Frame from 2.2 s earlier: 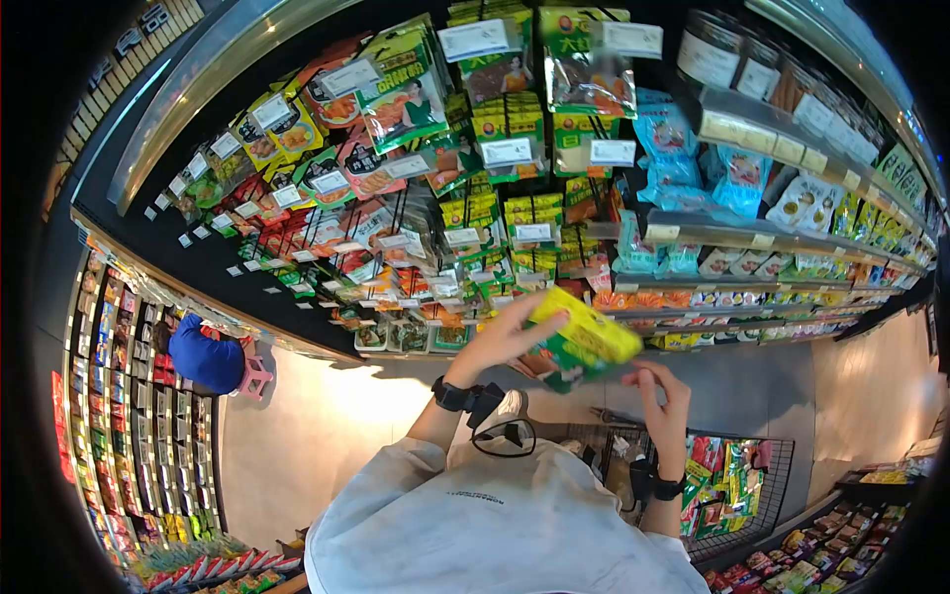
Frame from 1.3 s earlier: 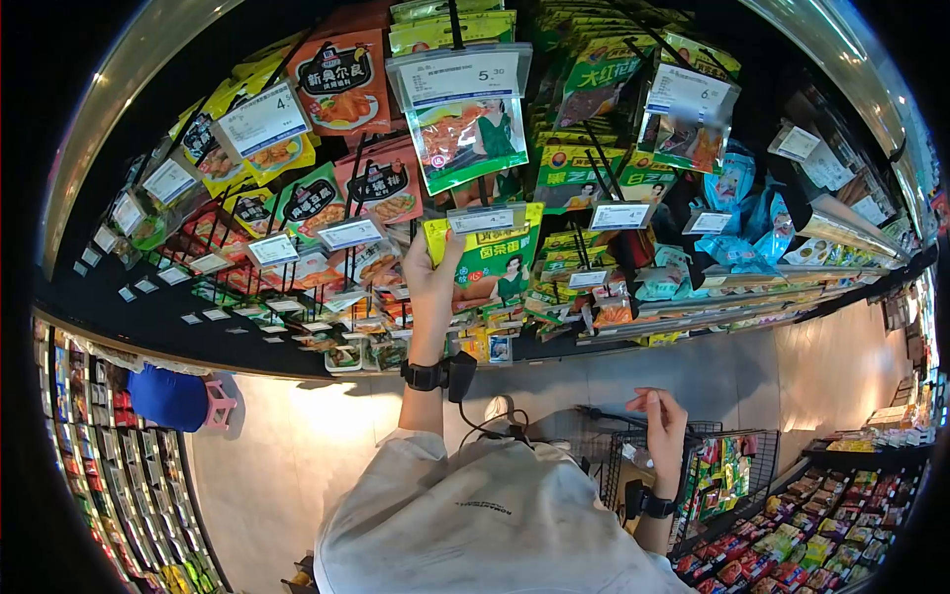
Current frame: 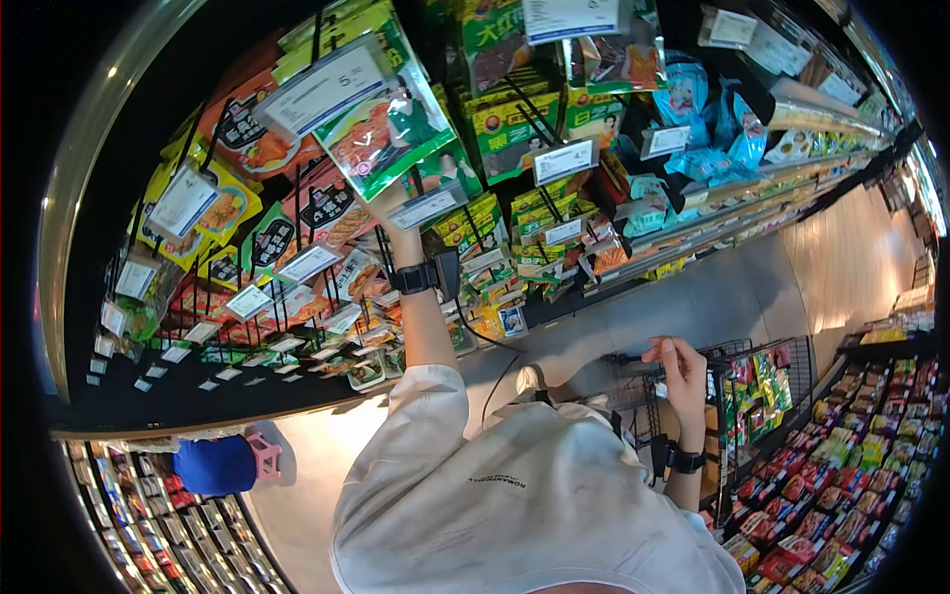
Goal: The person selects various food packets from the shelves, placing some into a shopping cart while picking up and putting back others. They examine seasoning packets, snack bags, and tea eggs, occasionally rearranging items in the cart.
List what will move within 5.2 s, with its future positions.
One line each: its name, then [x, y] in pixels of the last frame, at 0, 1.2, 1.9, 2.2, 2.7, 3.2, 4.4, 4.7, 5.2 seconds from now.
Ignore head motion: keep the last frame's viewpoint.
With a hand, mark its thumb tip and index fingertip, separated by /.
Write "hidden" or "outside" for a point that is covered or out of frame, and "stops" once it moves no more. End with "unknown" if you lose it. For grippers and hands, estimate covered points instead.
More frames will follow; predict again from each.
purple, red and white snack packet: hidden hidden hidden [770, 389] [813, 416] [740, 410] [405, 380] [390, 356] [380, 344]
left hand: [398, 177]/[382, 168] [528, 252]/[472, 242] [640, 337]/[614, 314] [610, 334]/[581, 311] [607, 309]/[597, 282] [688, 419]/[701, 378] [389, 376]/[391, 379] [370, 347]/[377, 346] [364, 343]/[372, 341]
right hand: [667, 342]/[653, 342] [866, 397]/[859, 394] [758, 384]/[756, 384] [783, 388]/[778, 388] [817, 422]/[815, 418] [745, 429]/[748, 420] [576, 430]/[570, 426] [536, 433]/[533, 428] [515, 427]/[512, 422]

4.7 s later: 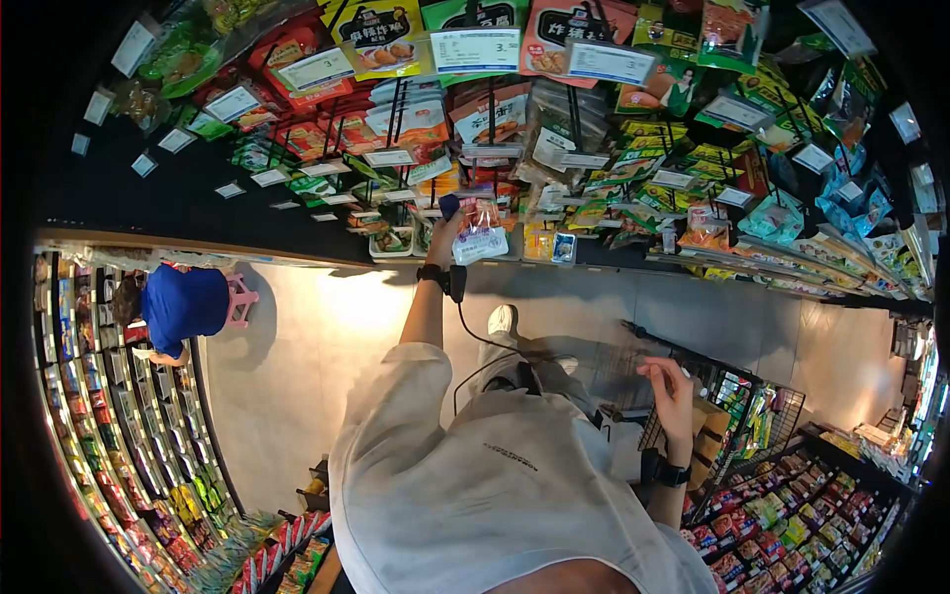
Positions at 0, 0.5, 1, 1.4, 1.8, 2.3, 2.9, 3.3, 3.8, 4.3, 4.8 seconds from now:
purple, red and white snack packet: [477, 229] [471, 211] [475, 210] [474, 174] [480, 174] hidden hidden hidden hidden hidden hidden
pink pork chop seasoning packet: hidden hidden hidden hidden hidden hidden hidden hidden hidden [777, 438] [809, 404]
green packet with white back label: hidden hidden hidden hidden hidden hidden [763, 417] [741, 401] [744, 392] [772, 415] hidden
left hand: [459, 210]/[464, 212] [454, 202]/[461, 204] [460, 198]/[469, 198] [463, 168]/[468, 170] [457, 170]/[458, 167] [492, 215]/[497, 221] [663, 276]/[651, 269] [701, 309]/[680, 292] [726, 321]/[709, 306] [731, 310]/[718, 299] [782, 369]/[777, 364]
right hand: [654, 367]/[648, 361] [643, 354]/[636, 348] [630, 353]/[623, 347] [625, 368]/[619, 362] [629, 377]/[624, 369] [751, 427]/[749, 418] [791, 447]/[790, 444] [734, 410]/[731, 409] [736, 399]/[732, 399] [788, 440]/[781, 437] [815, 420]/[815, 412]

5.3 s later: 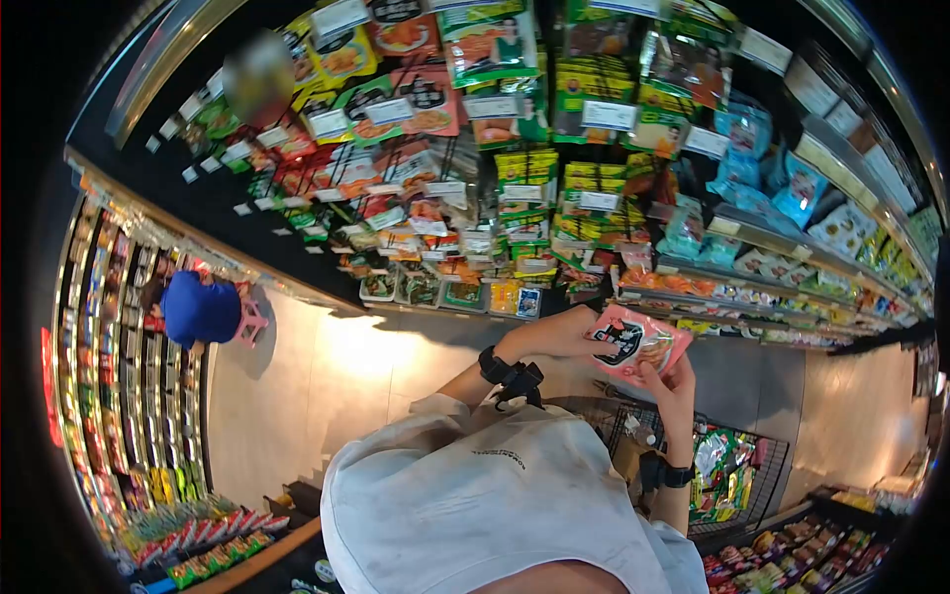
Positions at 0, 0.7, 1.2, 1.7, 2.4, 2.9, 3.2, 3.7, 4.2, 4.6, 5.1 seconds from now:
pink pork chop seasoning packet: [637, 346] [527, 288] [414, 162] [413, 131] [410, 131] [416, 126] [411, 125] [419, 122] [420, 125] [415, 130] [413, 129]
left hand: [612, 353]/[608, 342] [514, 260]/[524, 257] [397, 145]/[399, 144] [397, 118]/[392, 111] [394, 119]/[391, 113] [393, 118]/[390, 112] [394, 115]/[383, 104] [402, 114]/[389, 104] [394, 119]/[389, 113] [386, 120]/[373, 112] [396, 116]/[382, 110]
right hand: [646, 364]/[658, 342] [560, 315]/[561, 308] [606, 329]/[598, 329] [619, 333]/[612, 335] [620, 331]/[611, 332] [619, 331]/[609, 333] [618, 329]/[608, 331] [620, 331]/[610, 331] [624, 331]/[615, 331] [616, 325]/[607, 325] [608, 322]/[599, 322]

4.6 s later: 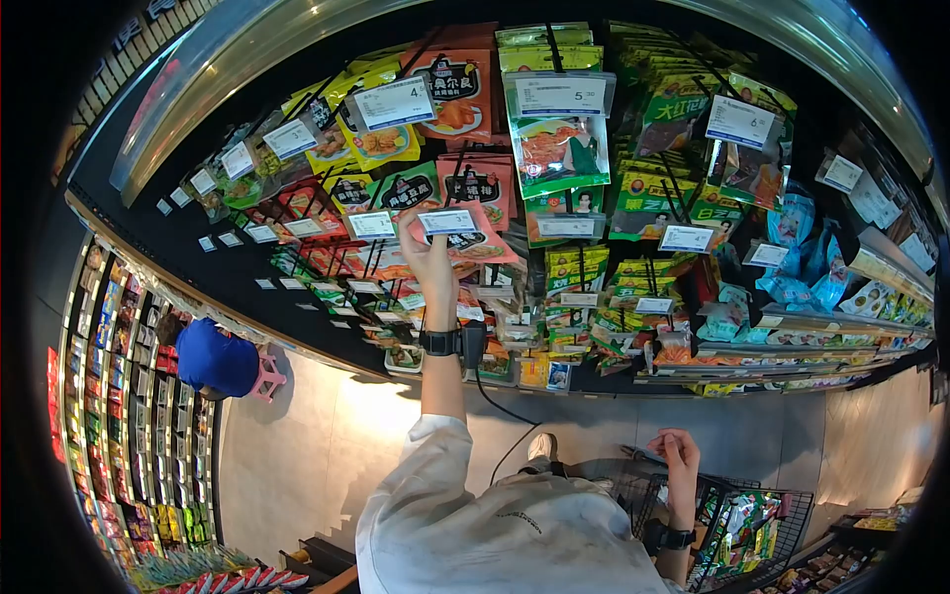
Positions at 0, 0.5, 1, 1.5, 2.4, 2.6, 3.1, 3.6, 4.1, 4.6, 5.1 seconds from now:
pink pork chop seasoning packet: [471, 236] [468, 235] [470, 231] [464, 227] [491, 232] [490, 235] [473, 232] [463, 216] [463, 202] [482, 218] [482, 218]
left hand: [437, 222]/[421, 212] [449, 219]/[433, 211] [455, 220]/[431, 208] [451, 219]/[429, 202] [463, 211]/[438, 202] [455, 211]/[430, 199] [463, 221]/[444, 203] [459, 194]/[449, 178] [460, 203]/[450, 194] [447, 198]/[435, 192] [427, 270]/[421, 272]
right hand: [671, 435]/[662, 434] [663, 431]/[653, 430] [662, 430]/[653, 429] [659, 424]/[649, 424] [678, 402]/[669, 403] [665, 392]/[655, 392] [554, 325]/[555, 300] [501, 231]/[506, 215] [548, 331]/[544, 318] [790, 522]/[789, 510] [751, 541]/[750, 540]

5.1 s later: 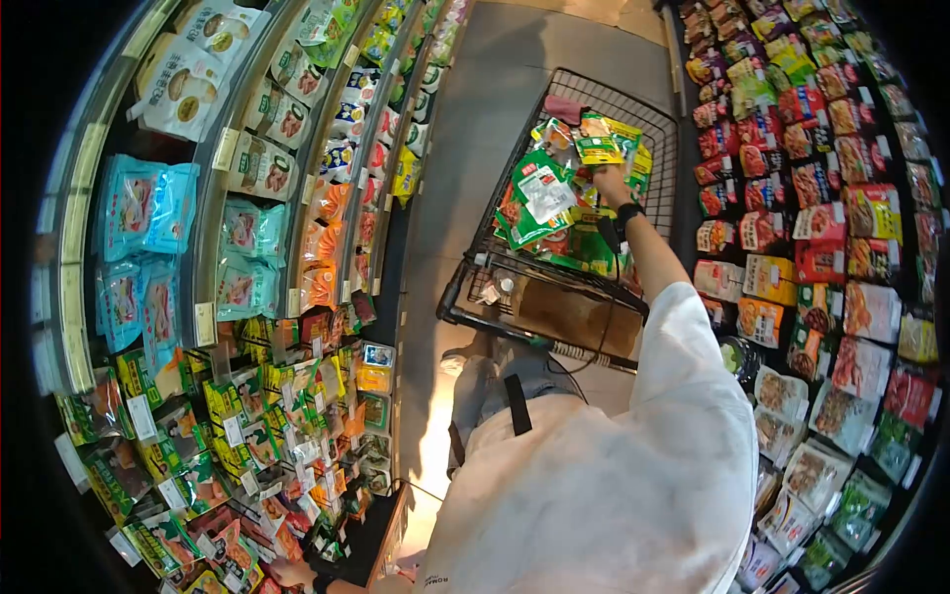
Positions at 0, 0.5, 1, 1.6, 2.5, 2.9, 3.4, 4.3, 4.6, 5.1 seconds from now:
green mapo tofu seasoning packet: hidden hidden hidden [553, 171] [304, 500] [325, 495] [329, 456] [330, 464] [316, 469] [305, 515]
left hand: [268, 558]/[272, 556] [307, 575]/[301, 572] [278, 541]/[270, 537] [255, 476]/[250, 467] [307, 517]/[301, 502] [329, 514]/[314, 496] unknown
right hand: [597, 172]/[595, 172] [559, 186]/[562, 194] [578, 161]/[588, 177] [574, 227]/[584, 172] [336, 499]/[315, 483] [344, 493]/[330, 481] [341, 458]/[333, 448] [342, 466]/[333, 455] [327, 474]/[321, 462] [322, 521]/[313, 512]

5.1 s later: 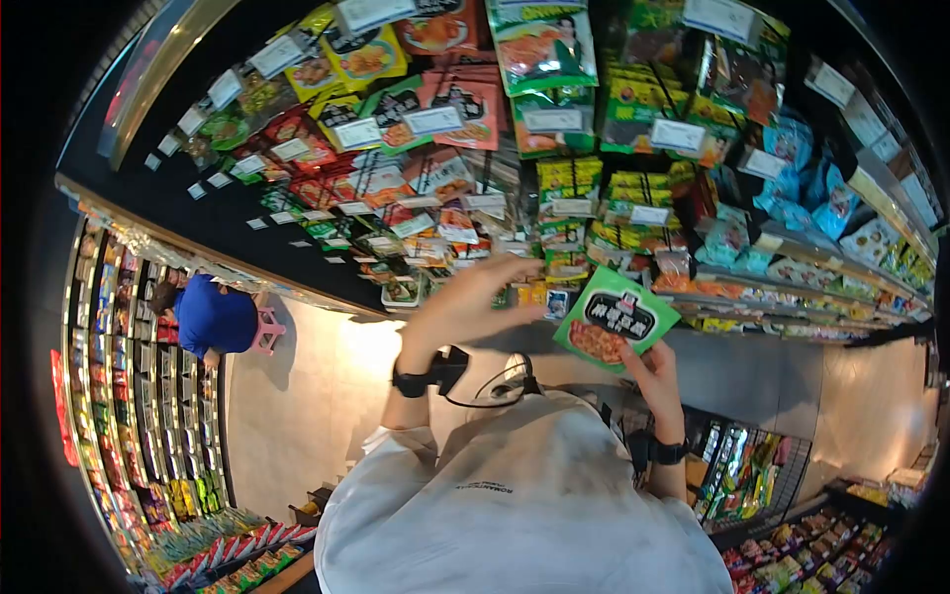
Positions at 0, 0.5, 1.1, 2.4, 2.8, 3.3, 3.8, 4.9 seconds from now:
green mapo tofu seasoning packet: [615, 319] [456, 217] [384, 149] [388, 155] [386, 153] [393, 146] [392, 126] hidden
left hand: [541, 318]/[539, 266] [443, 210]/[443, 199] [365, 144]/[367, 141] [364, 151]/[370, 142] [364, 152]/[369, 145] [375, 144]/[371, 136] [379, 123]/[359, 128] [651, 265]/[630, 257]
right hand: [623, 350]/[621, 333] [603, 320]/[595, 305] [590, 295]/[580, 292] [562, 278]/[554, 279] [566, 282]/[556, 280] [565, 283]/[555, 284] [595, 301]/[585, 300] [750, 487]/[749, 486]

